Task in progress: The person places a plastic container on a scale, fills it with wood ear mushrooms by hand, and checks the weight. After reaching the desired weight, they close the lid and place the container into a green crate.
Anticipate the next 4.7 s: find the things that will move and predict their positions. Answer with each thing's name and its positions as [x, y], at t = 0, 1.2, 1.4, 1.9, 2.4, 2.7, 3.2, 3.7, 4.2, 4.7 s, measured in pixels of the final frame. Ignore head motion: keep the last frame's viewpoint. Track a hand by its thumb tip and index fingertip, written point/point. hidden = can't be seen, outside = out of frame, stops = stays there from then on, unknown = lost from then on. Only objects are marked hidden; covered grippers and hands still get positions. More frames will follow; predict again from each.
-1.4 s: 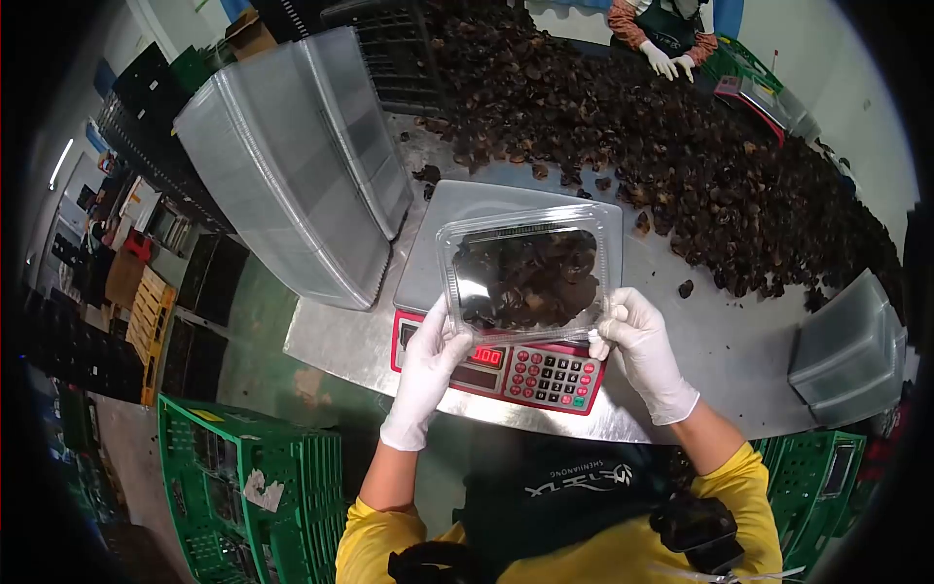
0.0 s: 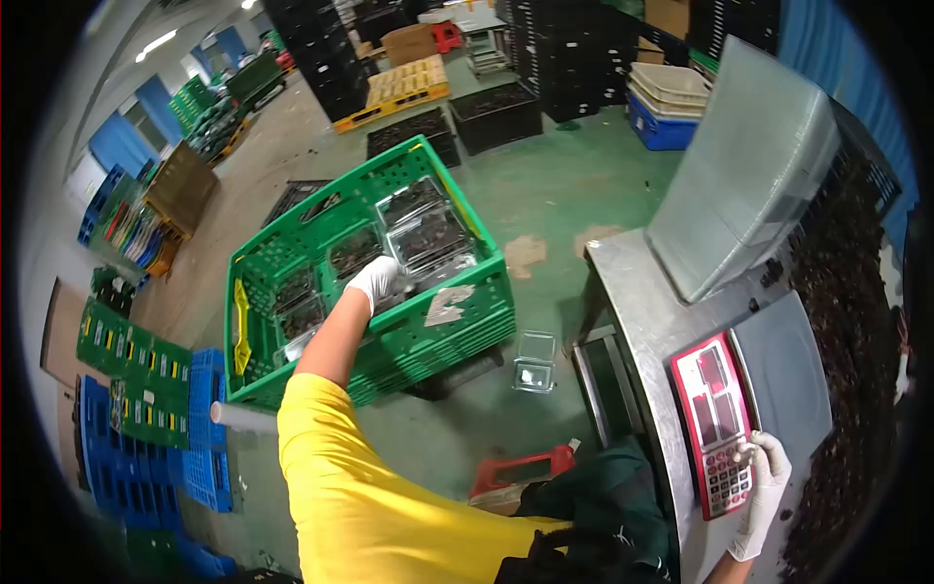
open clear plastic clamshell container: hidden [738, 35] [739, 23] [775, 19] [869, 261] [801, 388] [795, 394] stops
left hand: [400, 275]/[403, 274] [756, 43]/[752, 39] [762, 15]/[754, 16] unknown
right hand: [755, 449]/[753, 439] [752, 565]/[756, 557] [765, 548]/[770, 540] [846, 494]/[856, 487] [822, 478]/[831, 476] [797, 509]/[815, 500] unknown

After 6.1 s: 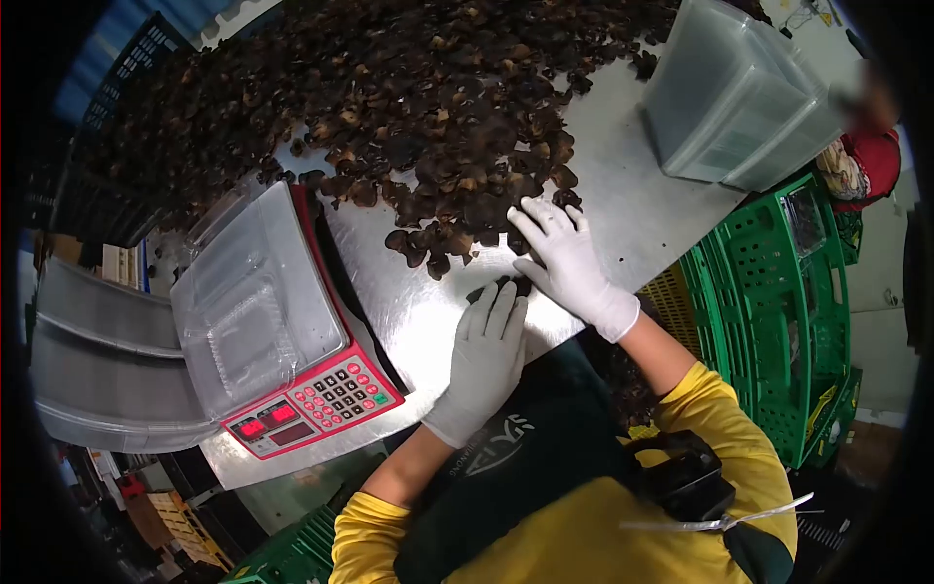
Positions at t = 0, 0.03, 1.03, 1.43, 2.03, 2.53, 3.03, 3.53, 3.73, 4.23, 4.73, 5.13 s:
handful of dark wood ear mushrooms: hidden hidden hidden hidden [508, 272] [515, 287] [538, 267] [506, 288] stops
left hand: [519, 341]/[521, 298] [516, 340]/[518, 298] [439, 282]/[431, 272] [437, 272]/[424, 272] [566, 338]/[560, 332] [497, 321]/[482, 292] [520, 274]/[526, 235] [451, 313]/[447, 277] [431, 276]/[438, 258] [411, 277]/[416, 247] [420, 293]/[420, 269] [380, 223]/[368, 217]
right hand: [526, 264]/[516, 217] [523, 271]/[510, 227] [483, 259]/[494, 256] [475, 251]/[479, 246] [619, 266]/[623, 259] [546, 294]/[544, 279] [571, 213]/[574, 196] [586, 244]/[583, 225] [543, 232]/[539, 211] [458, 150]/[450, 144] [427, 234]/[430, 226] [534, 264]/[540, 256]

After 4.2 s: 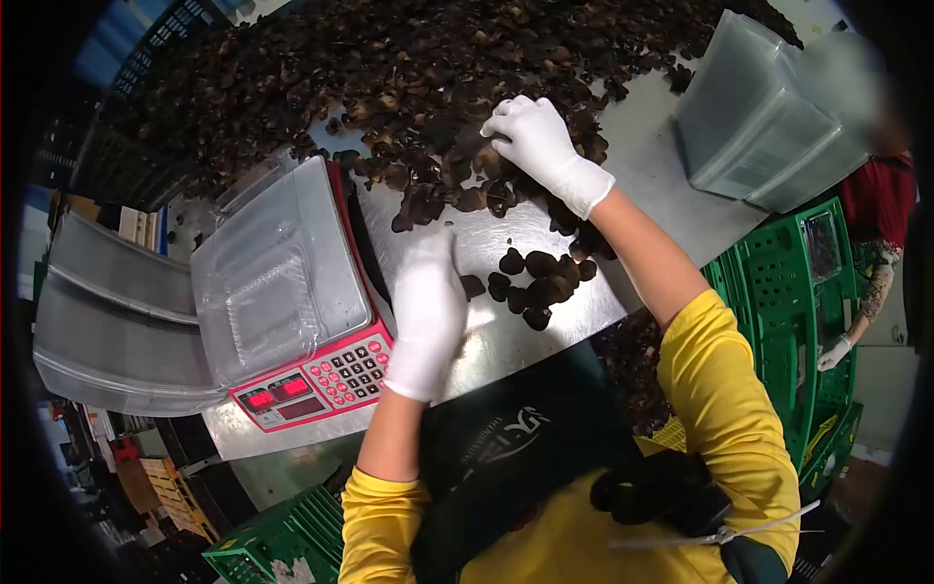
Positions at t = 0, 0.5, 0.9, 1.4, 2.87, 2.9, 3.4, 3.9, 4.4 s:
left hand: [441, 261]/[449, 232] [448, 278]/[450, 254] [412, 207]/[401, 200] [489, 276]/[468, 266] [455, 282]/[448, 270] [455, 284]/[449, 269] [487, 281]/[463, 240] [495, 227]/[497, 225] [640, 359]/[646, 352]
right hand: [496, 143]/[488, 137] [458, 222]/[462, 215] [562, 260]/[569, 252] [476, 172]/[475, 162] [414, 204]/[406, 202] [415, 205]/[409, 203] [643, 289]/[641, 274] [656, 255]/[659, 245] [609, 265]/[605, 209]

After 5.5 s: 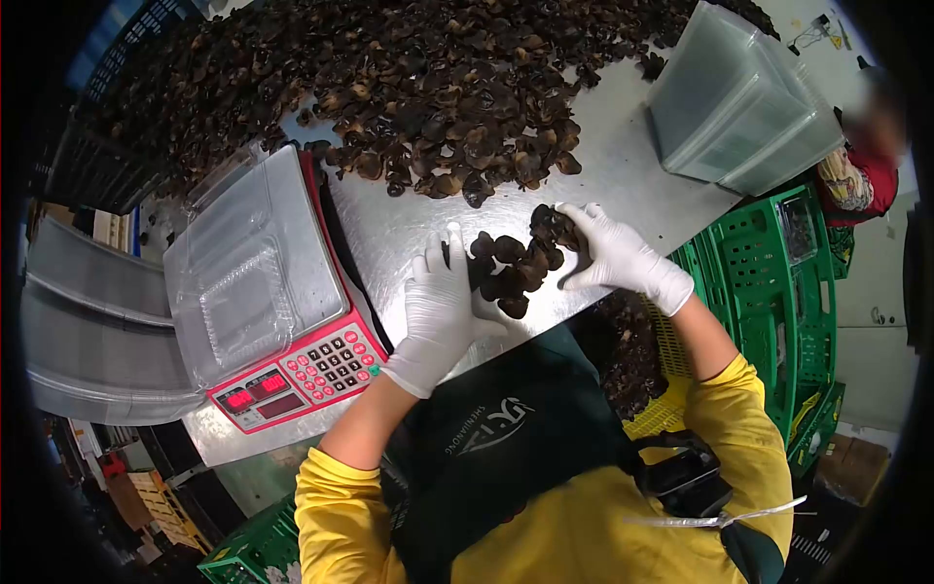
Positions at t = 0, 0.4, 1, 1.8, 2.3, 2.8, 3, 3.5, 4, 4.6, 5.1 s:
handful of dark wood ear mushrooms: [514, 264] [515, 251] [201, 309] [230, 311] stops
left hand: [499, 331]/[448, 227] [514, 276]/[494, 220] [222, 326]/[193, 267] [450, 321]/[458, 272] [484, 292]/[481, 280] [442, 249]/[440, 241] [447, 225]/[452, 207] [464, 221]/[464, 212] [450, 169]/[449, 164] [446, 238]/[437, 210] [452, 210]/[441, 201]
right hand: [569, 287]/[563, 206] [521, 287]/[512, 216] [238, 310]/[216, 265] [526, 203]/[519, 167] [489, 159]/[485, 123] [528, 243]/[520, 215] [525, 233]/[521, 203] [520, 184]/[515, 170] [546, 203]/[541, 189] [479, 186]/[481, 167] [480, 162]/[477, 152]

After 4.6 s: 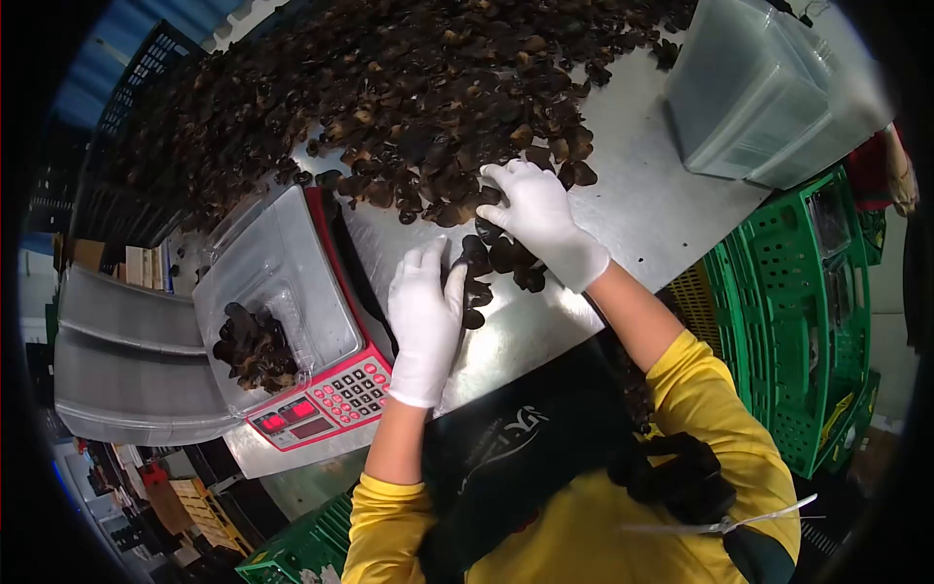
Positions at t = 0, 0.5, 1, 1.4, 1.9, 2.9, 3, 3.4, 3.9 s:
left hand: [456, 269]/[444, 241] [465, 234]/[452, 227] [459, 200]/[457, 187] [462, 200]/[451, 198] [427, 210]/[420, 216] [474, 273]/[464, 270] [474, 276]/[465, 272] [466, 255]/[455, 243] [542, 224]/[539, 221]
right hand: [488, 209]/[489, 188] [487, 184]/[484, 172] [483, 172]/[483, 156] [590, 238]/[585, 227] [512, 169]/[518, 165] [474, 188]/[476, 182] [460, 188]/[463, 180] [519, 209]/[529, 205] [704, 282]/[714, 277]

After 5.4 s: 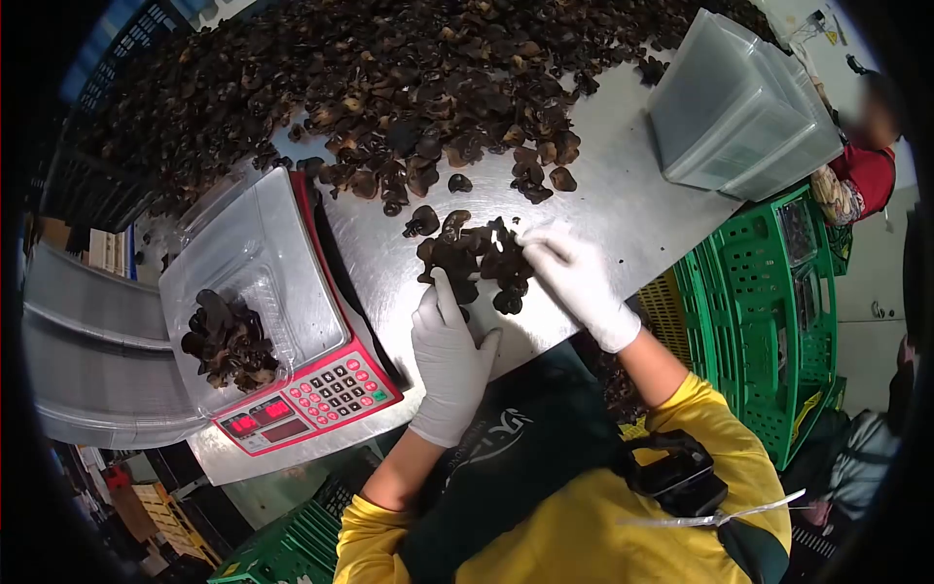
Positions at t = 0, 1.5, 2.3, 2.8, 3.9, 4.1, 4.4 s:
left hand: [492, 334]/[434, 269] [469, 240]/[437, 210] [475, 212]/[473, 216] [522, 248]/[513, 241] [456, 299]/[436, 249] [468, 334]/[405, 249] [483, 297]/[438, 203]
right hand: [528, 253]/[524, 243] [547, 244]/[532, 231] [535, 256]/[521, 221] [539, 214]/[529, 208] [555, 216]/[554, 195] [532, 309]/[533, 225] [504, 302]/[494, 207]

